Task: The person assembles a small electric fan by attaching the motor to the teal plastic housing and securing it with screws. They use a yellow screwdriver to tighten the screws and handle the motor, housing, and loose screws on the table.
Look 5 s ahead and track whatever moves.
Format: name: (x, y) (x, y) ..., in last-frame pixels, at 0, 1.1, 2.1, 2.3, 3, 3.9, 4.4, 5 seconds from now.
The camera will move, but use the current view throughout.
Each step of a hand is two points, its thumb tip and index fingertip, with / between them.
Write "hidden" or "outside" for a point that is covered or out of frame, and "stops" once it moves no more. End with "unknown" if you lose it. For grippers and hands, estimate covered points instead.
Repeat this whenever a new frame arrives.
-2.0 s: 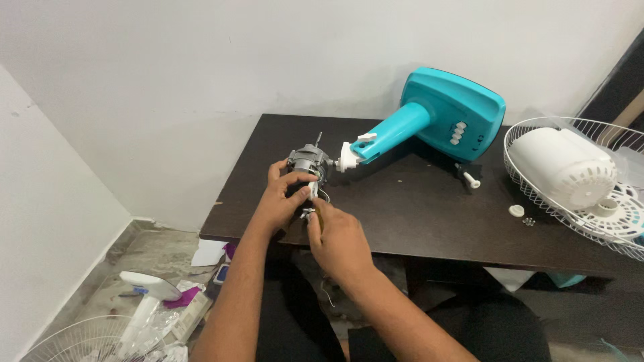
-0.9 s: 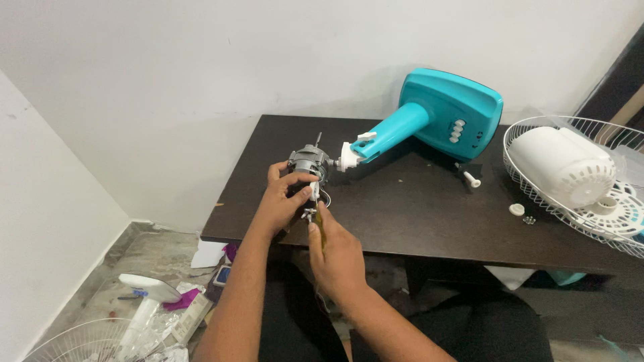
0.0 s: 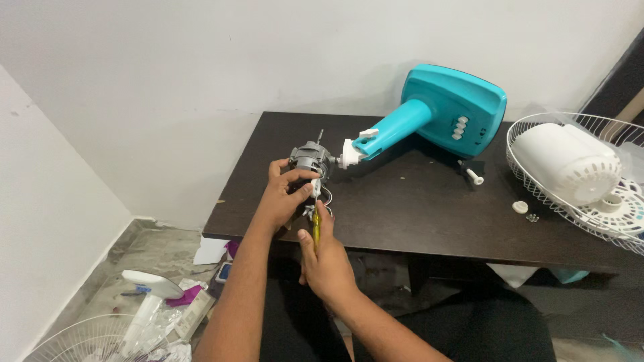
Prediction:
yellow screwdriver: (317, 223) (327, 215) (366, 180) (370, 181) (357, 182) stops
left hand: (311, 187)/(315, 176) (306, 183)/(312, 172) (316, 174)/(320, 165) (316, 174)/(320, 166) (320, 178)/(319, 165) (322, 183)/(320, 165) (321, 191)/(320, 164) (322, 191)/(322, 164)
right hand: (302, 235)/(324, 204) (321, 224)/(329, 204) (378, 181)/(371, 179) (380, 178)/(375, 179) (367, 187)/(364, 179) (363, 187)/(360, 181) (356, 190)/(353, 184) (360, 181)/(354, 188)

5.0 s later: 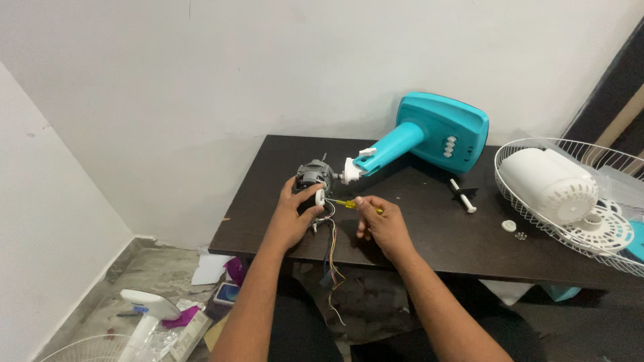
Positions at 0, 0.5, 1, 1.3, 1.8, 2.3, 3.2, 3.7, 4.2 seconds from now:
left hand: (322, 210)/(322, 184) (321, 210)/(320, 187) (320, 210)/(319, 187) (320, 212)/(318, 188) (321, 213)/(320, 188) (322, 217)/(319, 192) (322, 218)/(318, 191) (323, 218)/(309, 177) (320, 214)/(298, 181)
right hand: (358, 201)/(352, 208) (364, 200)/(364, 211) (360, 207)/(361, 203) (360, 204)/(359, 203) (369, 204)/(365, 200) (359, 200)/(360, 209) (357, 204)/(362, 204) (362, 200)/(362, 217) (360, 200)/(362, 217)

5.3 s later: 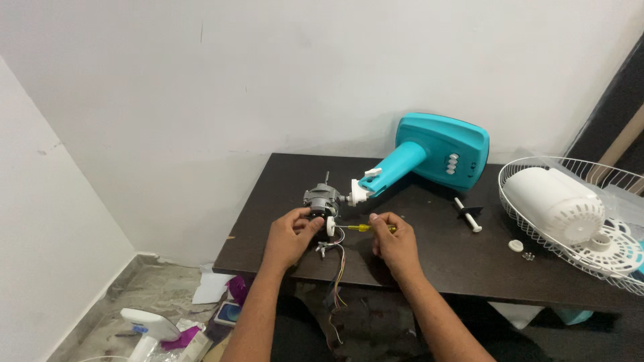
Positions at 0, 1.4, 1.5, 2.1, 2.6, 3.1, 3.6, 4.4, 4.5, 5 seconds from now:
yellow screwdriver: (363, 228) (371, 208) (370, 208) (374, 207) (374, 208) (373, 209) (377, 208) (383, 199) (387, 199) (391, 212)
grey fan motor: (322, 202) (321, 203) (321, 203) (331, 208) (332, 209) (331, 210) (332, 209) (333, 212) (334, 215) (337, 238)
teal fan stand: (424, 154) (424, 154) (424, 154) (424, 154) (424, 154) (424, 154) (427, 153) (425, 155) (424, 154) (407, 156)
left hand: (323, 219)/(311, 210) (322, 237)/(301, 191) (322, 238)/(301, 193) (304, 220)/(299, 198) (313, 227)/(317, 194) (315, 227)/(318, 196) (312, 227)/(317, 195) (315, 233)/(321, 197) (317, 234)/(320, 200) (320, 261)/(319, 230)
right hand: (372, 216)/(371, 228) (381, 216)/(372, 207) (382, 217)/(373, 210) (380, 215)/(376, 209) (377, 216)/(376, 210) (377, 216)/(376, 211) (383, 214)/(381, 209) (383, 215)/(373, 208) (380, 215)/(373, 208) (376, 214)/(378, 213)

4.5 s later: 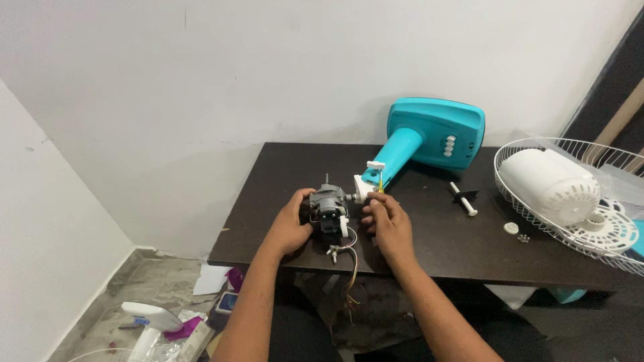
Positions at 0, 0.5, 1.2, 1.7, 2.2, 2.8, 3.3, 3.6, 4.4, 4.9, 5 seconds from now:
yellow screwdriver: (381, 187) (386, 200) (398, 209) (447, 203) (432, 203) (415, 187) (441, 172) (439, 177) stops
grey fan motor: (328, 205) (332, 228) (370, 241) (408, 231) (409, 231) (410, 226) (413, 194) (410, 189) stops
teal fan stand: (418, 140) (401, 142) (352, 140) (356, 137) (353, 138) (290, 164) (282, 166) (287, 164) stops
white wing knob: (375, 165) (375, 165) (375, 165) (375, 165) (375, 165) (375, 165) (375, 165) (375, 165) (359, 185) (364, 185) (365, 185)
left hand: (311, 225)/(314, 191) (316, 252)/(314, 221) (363, 278)/(346, 253) (395, 258)/(390, 238) (351, 194)/(348, 194) (339, 179)/(341, 180) (335, 178)/(338, 177) (338, 176)/(342, 177) (347, 199)/(342, 168) (361, 202)/(362, 181) (358, 196)/(349, 175)
right hand: (375, 203)/(368, 196) (371, 203)/(373, 202) (414, 200)/(393, 199) (386, 231)/(430, 215) (389, 240)/(422, 212) (404, 241)/(410, 197) (412, 207)/(434, 175) (416, 204)/(432, 181) (430, 195)/(430, 181) stops

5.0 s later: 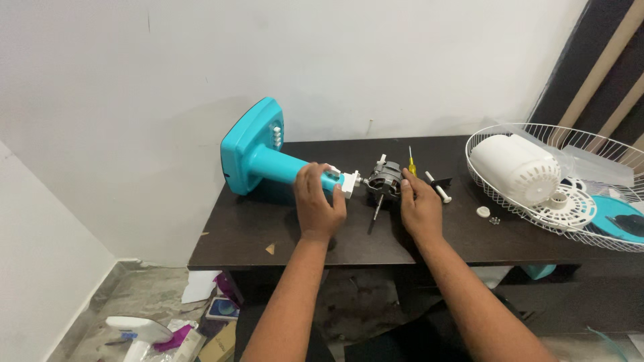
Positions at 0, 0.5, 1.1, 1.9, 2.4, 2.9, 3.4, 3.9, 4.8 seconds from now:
teal fan stand: (265, 161) (265, 161) (265, 161) (258, 173) (259, 169) stops
left hand: (336, 188)/(325, 168) (333, 191)/(315, 161) (336, 190)/(312, 161) (325, 178)/(321, 169) (336, 180)/(328, 167) (332, 182)/(327, 166) (324, 180)/(315, 168) (331, 181)/(321, 160) (324, 182)/(321, 172)

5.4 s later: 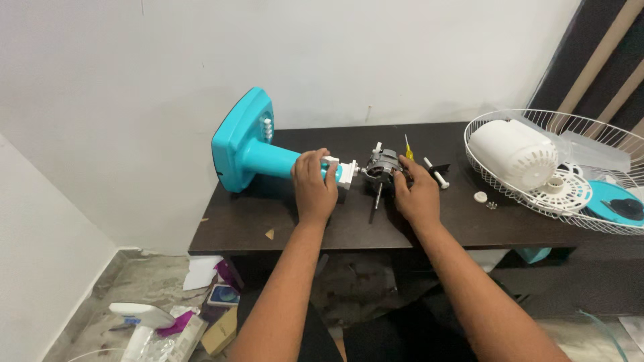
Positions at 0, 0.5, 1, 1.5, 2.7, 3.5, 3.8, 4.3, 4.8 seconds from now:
yellow screwdriver: (409, 152) (406, 148) (405, 147) (407, 146) (408, 148) (374, 162) (381, 160) (525, 218) (555, 237)
white wing knob: (329, 160) (326, 155) (328, 155) (329, 152) (327, 151) (350, 159) (353, 161) (502, 219) (529, 227)
left hand: (335, 163)/(326, 150) (324, 160)/(318, 152) (335, 162)/(328, 152) (325, 159)/(322, 151) (320, 157)/(319, 149) (360, 172)/(361, 161) (367, 178)/(359, 167) (360, 172)/(350, 165) (359, 173)/(350, 167)
right hand: (397, 170)/(401, 154) (395, 170)/(399, 155) (394, 169)/(398, 153) (396, 167)/(399, 152) (397, 169)/(401, 154) (366, 188)/(374, 176) (376, 180)/(381, 173) (505, 231)/(507, 231) (533, 229)/(534, 239)

